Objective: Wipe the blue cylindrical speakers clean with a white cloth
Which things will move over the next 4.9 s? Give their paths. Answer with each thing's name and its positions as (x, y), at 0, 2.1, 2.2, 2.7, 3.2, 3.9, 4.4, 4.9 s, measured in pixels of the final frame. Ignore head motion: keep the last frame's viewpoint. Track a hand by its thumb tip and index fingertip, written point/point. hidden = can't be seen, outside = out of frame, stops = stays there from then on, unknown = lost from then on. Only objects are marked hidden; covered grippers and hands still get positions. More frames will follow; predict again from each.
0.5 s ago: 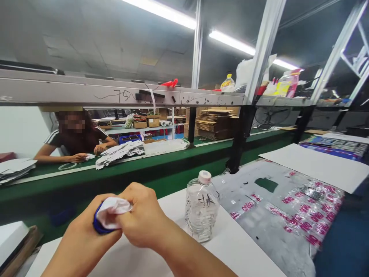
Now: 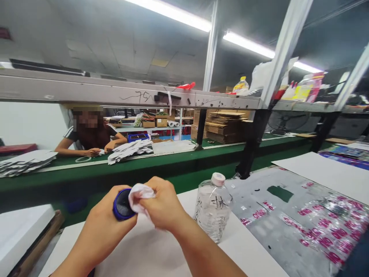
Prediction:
blue cylindrical speaker: (124, 205) (107, 195) (108, 193) (131, 201) (121, 200) (125, 195) (119, 195) (122, 198)
white cloth: (141, 199) (159, 188) (157, 188) (154, 186) (153, 187) (150, 188) (153, 183) (147, 194)
left hand: (135, 209)/(132, 195) (76, 191)/(116, 178) (77, 191)/(117, 178) (116, 196)/(134, 181) (106, 193)/(129, 186) (106, 176)/(133, 183) (104, 172)/(127, 179) (94, 175)/(129, 179)
right hand: (135, 205)/(132, 207) (152, 178)/(154, 179) (151, 179)/(154, 180) (139, 180)/(149, 180) unknown

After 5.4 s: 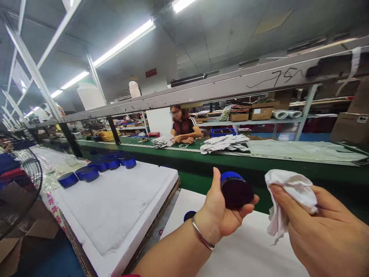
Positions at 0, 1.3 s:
blue cylindrical speaker: (236, 190) (245, 197)
white cloth: (288, 197) (266, 205)
left hand: (210, 171)/(245, 185) (282, 241)/(242, 163)
right hand: (269, 183)/(279, 187) (248, 190)/(254, 187)

